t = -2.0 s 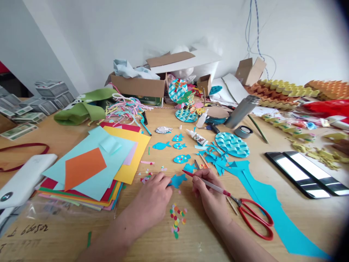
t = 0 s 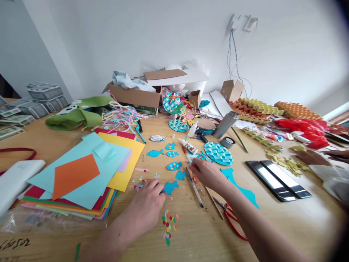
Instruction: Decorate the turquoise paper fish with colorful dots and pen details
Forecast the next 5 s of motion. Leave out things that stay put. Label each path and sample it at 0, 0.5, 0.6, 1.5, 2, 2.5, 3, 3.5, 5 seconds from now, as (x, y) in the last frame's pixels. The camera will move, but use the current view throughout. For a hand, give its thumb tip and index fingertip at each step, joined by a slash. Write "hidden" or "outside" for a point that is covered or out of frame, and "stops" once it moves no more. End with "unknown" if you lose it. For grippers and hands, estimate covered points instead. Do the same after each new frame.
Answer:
black pen with clear barrel: (195, 188) (196, 186) (197, 182) (202, 180) (194, 197) (196, 193) (195, 190) stops
right hand: (191, 167)/(191, 170) (195, 179)/(196, 186) (194, 177)/(195, 182) (196, 177)/(197, 183) (182, 187)/(177, 187) (181, 185)/(179, 191) (182, 183)/(186, 193) stops

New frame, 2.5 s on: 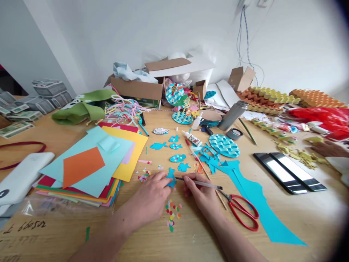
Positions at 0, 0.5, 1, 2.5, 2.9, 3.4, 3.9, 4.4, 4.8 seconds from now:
black pen with clear barrel: (200, 183) (199, 181) (198, 181) (198, 181) (198, 182) (197, 182) (201, 182) (191, 188) (191, 189)
left hand: (164, 194)/(173, 192) (162, 194)/(175, 190) (162, 194)/(174, 190) (163, 194)/(174, 190) (163, 194)/(174, 190) (163, 193)/(174, 191) (162, 194)/(173, 191) (159, 192)/(168, 196) (159, 189)/(165, 194)
right hand: (184, 176)/(183, 182) (185, 174)/(189, 184) (184, 173)/(189, 183) (184, 173)/(188, 184) (183, 174)/(188, 184) (183, 175)/(189, 184) (185, 174)/(190, 184) (182, 178)/(175, 171) (182, 178)/(176, 175)

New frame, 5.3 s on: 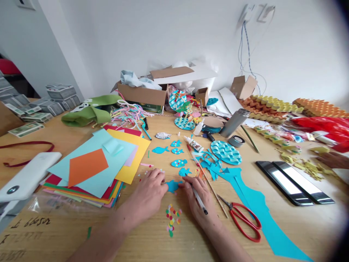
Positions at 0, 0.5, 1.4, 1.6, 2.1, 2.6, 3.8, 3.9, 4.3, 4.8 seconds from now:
black pen with clear barrel: (197, 196) (214, 182) (206, 180) (207, 184) (210, 181) (212, 178) (221, 173) stops
left hand: (158, 189)/(164, 194) (158, 181)/(163, 185) (154, 176)/(163, 179) (151, 174)/(163, 170) (154, 167)/(161, 157) (157, 168)/(160, 150) (159, 171)/(162, 155) (160, 171)/(163, 156) (156, 168)/(160, 154) (154, 167)/(159, 152)
right hand: (187, 183)/(182, 180) (197, 173)/(190, 170) (192, 176)/(189, 184) (193, 180)/(189, 187) (195, 178)/(192, 184) (199, 175)/(195, 179) (210, 167)/(203, 173) stops

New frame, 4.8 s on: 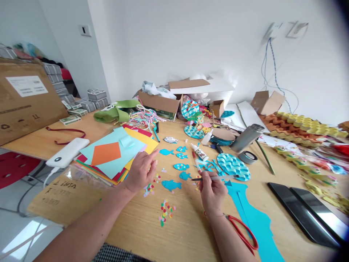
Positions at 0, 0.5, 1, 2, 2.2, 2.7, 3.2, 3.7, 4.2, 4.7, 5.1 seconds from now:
black pen with clear barrel: (215, 178) (215, 179) (215, 177) (210, 177) (211, 177) (207, 178) (199, 179) (198, 185) (188, 186) (186, 188) (187, 190)
left hand: (156, 161)/(162, 149) (156, 161)/(161, 150) (155, 161)/(161, 149) (156, 162)/(162, 149) (156, 162)/(162, 150) (157, 163)/(164, 153) (158, 185)/(167, 190) (158, 188)/(166, 191) (160, 185)/(162, 189) (161, 184)/(165, 187) (161, 184)/(164, 187)
right hand: (204, 171)/(200, 177) (204, 171)/(200, 176) (204, 170)/(199, 176) (201, 171)/(197, 176) (202, 171)/(198, 176) (198, 172)/(194, 178) (186, 174)/(183, 182) (186, 176)/(182, 172) (184, 179)/(179, 174) (183, 180)/(177, 177) (183, 181)/(177, 176)

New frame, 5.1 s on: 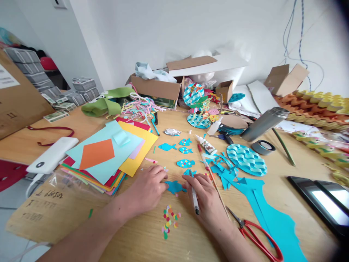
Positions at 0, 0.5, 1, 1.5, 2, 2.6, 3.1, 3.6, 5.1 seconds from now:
black pen with clear barrel: (194, 196) (192, 193) (193, 191) (193, 191) (211, 191) (196, 177) stops
left hand: (162, 187)/(166, 189) (162, 187)/(167, 186) (165, 191)/(174, 187) (166, 192)/(174, 187) (170, 193)/(176, 192) (167, 193)/(176, 192) (167, 194)/(176, 193) (167, 193)/(176, 191) (167, 193)/(174, 194)
right hand: (188, 184)/(180, 179) (187, 183)/(180, 179) (187, 183)/(182, 178) (188, 183)/(182, 178) (193, 180)/(185, 173) (184, 174)/(186, 179) stops

